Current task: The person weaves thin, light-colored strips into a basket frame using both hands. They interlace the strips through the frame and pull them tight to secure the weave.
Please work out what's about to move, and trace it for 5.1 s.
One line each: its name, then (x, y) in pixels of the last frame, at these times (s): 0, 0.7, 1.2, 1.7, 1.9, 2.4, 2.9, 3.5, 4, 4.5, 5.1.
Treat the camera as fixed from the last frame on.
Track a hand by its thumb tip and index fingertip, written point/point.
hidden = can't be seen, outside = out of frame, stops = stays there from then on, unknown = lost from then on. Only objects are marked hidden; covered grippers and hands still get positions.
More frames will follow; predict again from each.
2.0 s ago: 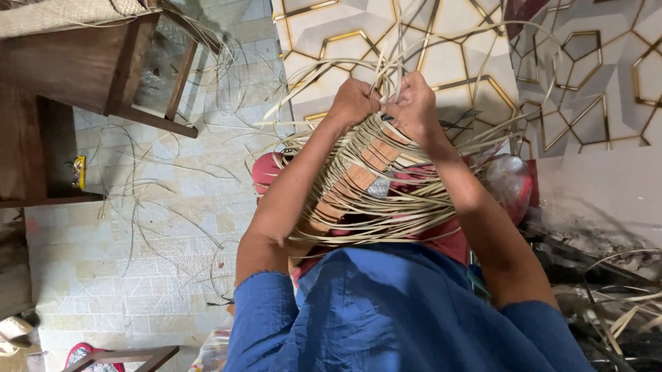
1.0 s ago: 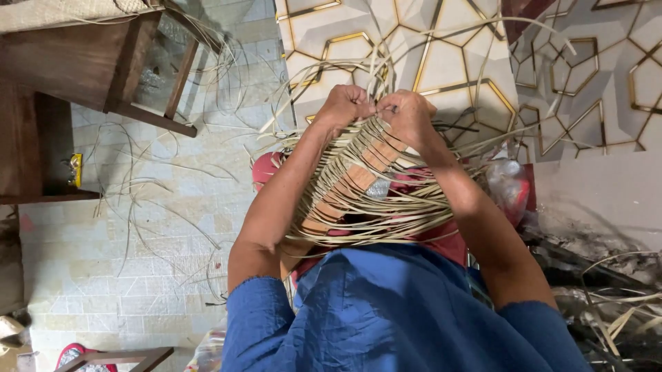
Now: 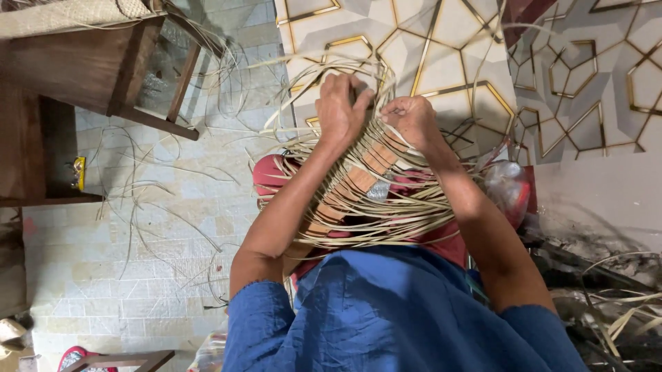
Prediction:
left hand: (371, 94)/(357, 88) (388, 123)/(379, 126) (162, 84)/(146, 62) (375, 112)/(364, 111) (381, 112)/(373, 103) (369, 119)/(362, 125) (362, 121)/(365, 122) (362, 112)/(365, 112) (348, 113)/(344, 126) (299, 70)/(302, 77) (341, 117)/(363, 123)
right hand: (379, 116)/(379, 109) (387, 120)/(386, 114) (383, 115)/(384, 114) (382, 110)/(390, 78) (373, 105)/(372, 97) (374, 98)/(396, 91) (376, 104)/(368, 98) (371, 98)/(366, 99) (372, 103)/(370, 104) (369, 102)/(369, 104) (368, 98)/(368, 106)

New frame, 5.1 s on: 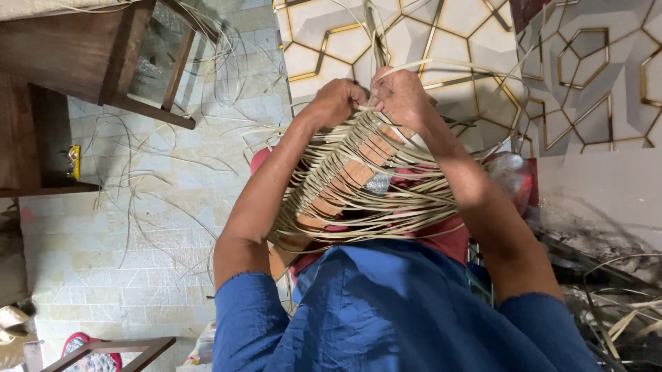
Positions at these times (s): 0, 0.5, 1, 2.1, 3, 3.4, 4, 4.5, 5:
left hand: (341, 108)/(363, 115) (358, 105)/(360, 114) (376, 110)/(364, 120) (367, 111)/(365, 113) (373, 108)/(373, 112) (370, 110)/(370, 113) (373, 109)/(370, 115) (373, 108)/(375, 113) (381, 112)/(375, 116)
right hand: (369, 88)/(369, 96) (368, 83)/(367, 93) (370, 85)/(367, 89) (372, 85)/(366, 92) (380, 120)/(382, 129) (381, 113)/(373, 102) (388, 100)/(380, 95) (374, 124)/(390, 119) (385, 122)/(394, 119)

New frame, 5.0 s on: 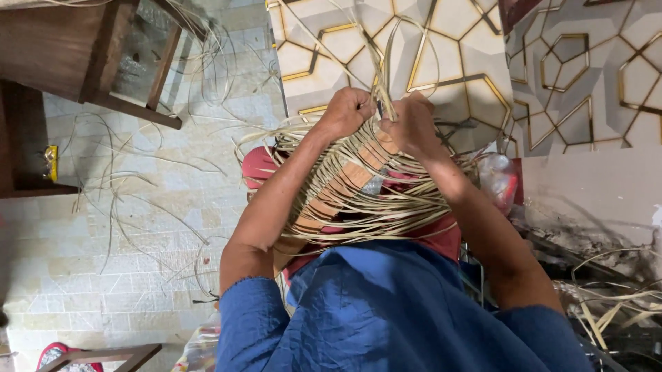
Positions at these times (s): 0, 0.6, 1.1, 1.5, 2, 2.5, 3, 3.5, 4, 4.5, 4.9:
left hand: (374, 112)/(369, 117) (374, 122)/(367, 121) (373, 112)/(364, 116) (379, 112)/(373, 111) (381, 112)/(372, 114) (390, 116)/(385, 118) (387, 107)/(381, 116) (381, 109)/(378, 112) (384, 109)/(377, 112) (310, 2)/(308, 11) (372, 123)/(369, 120)
right hand: (378, 123)/(387, 120) (391, 97)/(387, 92) (390, 126)/(394, 121) (400, 128)/(411, 121) (378, 117)/(394, 114) (398, 139)/(392, 132) (615, 119)/outside (385, 116)/(379, 97) (391, 121)/(401, 90) (396, 122)/(396, 98) (395, 119)/(397, 92)

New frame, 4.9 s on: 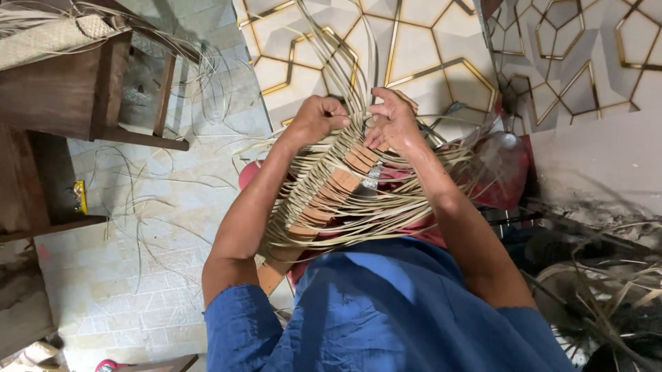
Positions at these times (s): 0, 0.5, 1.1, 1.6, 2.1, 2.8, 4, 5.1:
left hand: (353, 123)/(349, 120) (344, 121)/(348, 121) (352, 119)/(352, 122) (363, 103)/(360, 108) (375, 76)/(366, 84) (361, 116)/(358, 110) (358, 128)/(355, 129) (354, 128)/(351, 129)
right hand: (377, 116)/(375, 88) (378, 115)/(375, 87) (377, 116)/(375, 90) (370, 114)/(376, 94) (364, 117)/(373, 97) (367, 115)/(371, 98) stops

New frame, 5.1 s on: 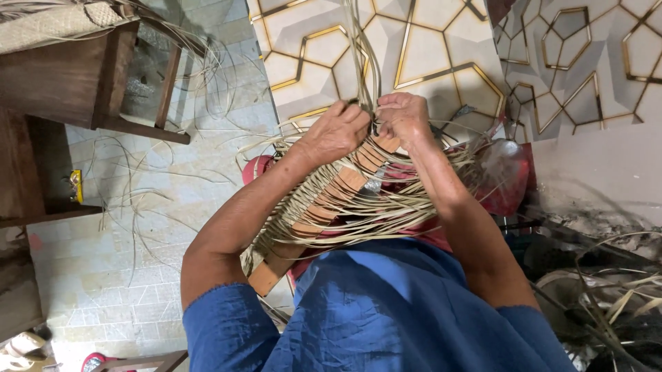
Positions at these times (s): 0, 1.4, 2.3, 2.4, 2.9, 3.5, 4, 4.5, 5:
left hand: (362, 128)/(359, 129) (373, 102)/(362, 121) (375, 114)/(368, 119) (375, 114)/(368, 119) (379, 117)/(368, 119) (373, 113)/(359, 116) (382, 117)/(368, 121) (380, 100)/(373, 114) (363, 114)/(364, 115)
right hand: (380, 113)/(380, 102) (376, 110)/(384, 97) (377, 126)/(377, 134) (377, 131)/(379, 132) (413, 128)/(381, 101) (376, 96)/(384, 83) (382, 129)/(389, 110) (559, 97)/(580, 64) (368, 103)/(367, 93)

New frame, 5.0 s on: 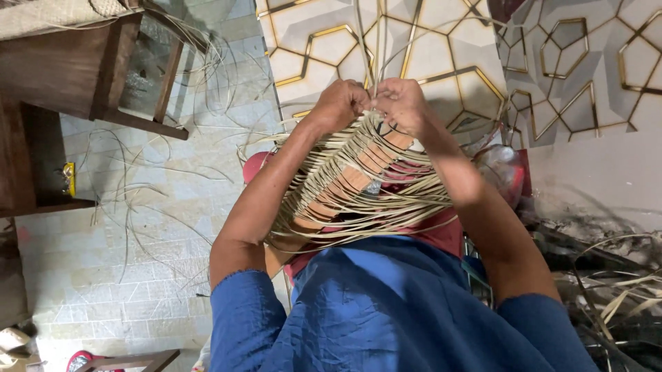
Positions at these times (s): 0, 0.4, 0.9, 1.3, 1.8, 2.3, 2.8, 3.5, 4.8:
left hand: (364, 113)/(365, 114) (373, 118)/(368, 124) (376, 114)/(375, 120) (378, 115)/(377, 114) (378, 115)/(377, 114) (374, 120)/(371, 121) (374, 114)/(371, 120) (386, 119)/(378, 119) (380, 102)/(384, 97)
right hand: (369, 101)/(369, 92) (375, 93)/(379, 91) (374, 109)/(379, 114) (377, 126)/(382, 134) (377, 127)/(382, 128) (419, 134)/(393, 119) (378, 114)/(382, 117) (487, 53)/(604, 8) (404, 111)/(400, 107)

